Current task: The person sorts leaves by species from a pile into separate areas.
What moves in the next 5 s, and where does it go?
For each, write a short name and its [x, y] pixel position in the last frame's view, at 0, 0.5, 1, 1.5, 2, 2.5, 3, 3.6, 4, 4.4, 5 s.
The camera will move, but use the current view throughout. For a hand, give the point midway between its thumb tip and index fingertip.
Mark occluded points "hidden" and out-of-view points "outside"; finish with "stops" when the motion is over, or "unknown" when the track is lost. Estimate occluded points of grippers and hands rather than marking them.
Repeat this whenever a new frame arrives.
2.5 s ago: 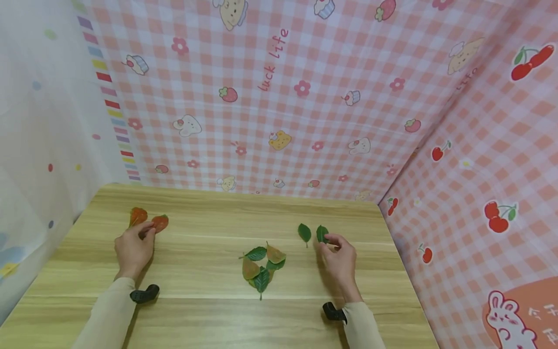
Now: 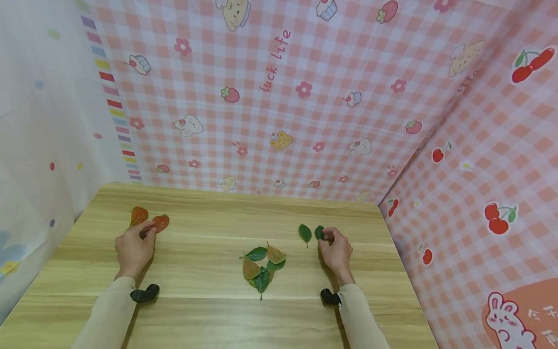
left hand: [159, 222] [159, 220] [160, 219] [160, 218] [158, 218] [170, 226] [210, 238] [240, 237] [255, 239] [263, 237] [269, 237]
right hand: [318, 233] [319, 232] [319, 231] [320, 233] [323, 236] [320, 243] [294, 261] [266, 282] stops

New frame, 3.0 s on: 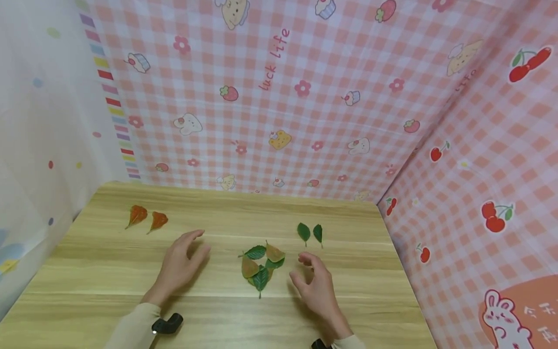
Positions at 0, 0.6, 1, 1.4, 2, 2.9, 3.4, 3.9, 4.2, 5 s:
orange leaf with tan underside: [274, 253] [274, 253] [274, 253] [274, 253] [274, 252] [274, 247] [272, 240] [262, 232] [254, 230] [222, 226]
left hand: [209, 236] [239, 235] [253, 237] [262, 236] [268, 236] [266, 237] [263, 233] [252, 227] [244, 225] [215, 224]
right hand: [293, 259] [264, 280] [261, 282] [262, 282] [262, 282] [262, 282] [266, 281] stops

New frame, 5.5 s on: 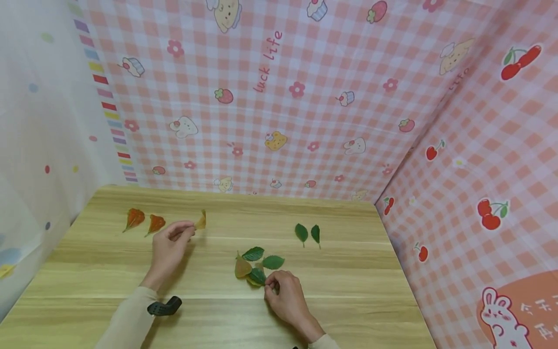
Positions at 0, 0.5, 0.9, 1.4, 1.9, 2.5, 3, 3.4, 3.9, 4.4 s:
orange leaf with tan underside: [201, 222] [194, 223] [189, 220] [183, 223] [174, 225] [172, 230] [178, 228] [179, 225] stops
left hand: [197, 224] [192, 228] [190, 229] [182, 227] [174, 228] [175, 234] [176, 232] stops

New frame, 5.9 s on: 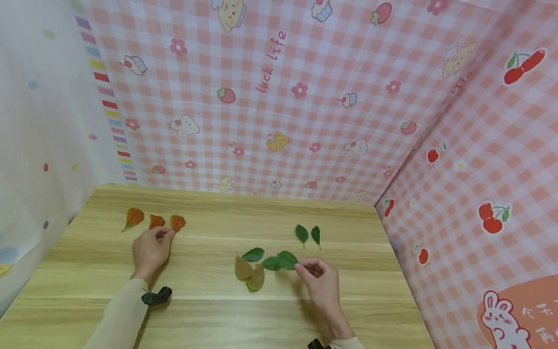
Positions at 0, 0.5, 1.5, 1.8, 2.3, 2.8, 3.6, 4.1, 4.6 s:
broad dark green leaf: [287, 260] [299, 254] [308, 246] [312, 244] [320, 237] [331, 235] stops
right hand: [295, 262] [304, 256] [313, 249] [316, 248] [323, 244] [331, 242] stops

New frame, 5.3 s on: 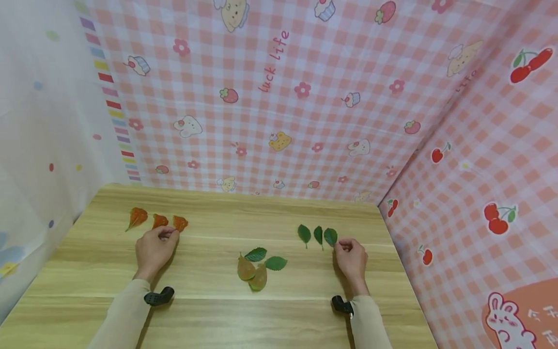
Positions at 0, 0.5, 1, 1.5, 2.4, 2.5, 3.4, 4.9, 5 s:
orange leaf with tan underside: [245, 269] [245, 269] [245, 269] [245, 269] [245, 269] [245, 269] [246, 269] [240, 248] [239, 248]
left hand: [180, 229] [179, 229] [176, 229] [198, 233] [236, 249] [238, 249] [244, 249] [231, 250] [230, 250]
right hand: [334, 241] [335, 246] [327, 249] [308, 254] [287, 256] [286, 256] stops

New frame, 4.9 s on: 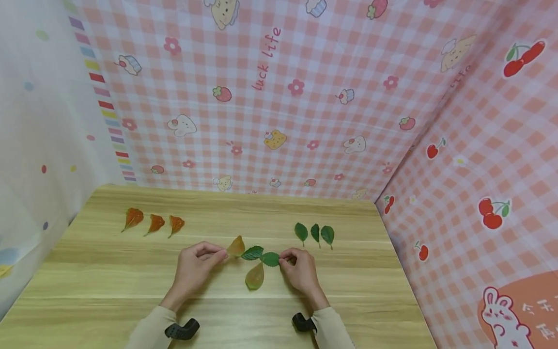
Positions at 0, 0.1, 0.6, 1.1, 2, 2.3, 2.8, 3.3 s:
orange leaf with tan underside: [236, 247] [236, 247] [232, 248] [228, 241] [221, 239] [212, 235] [202, 233] [203, 231]
left hand: [227, 249] [227, 249] [226, 248] [223, 244] [217, 245] [210, 243] [201, 239] [202, 235]

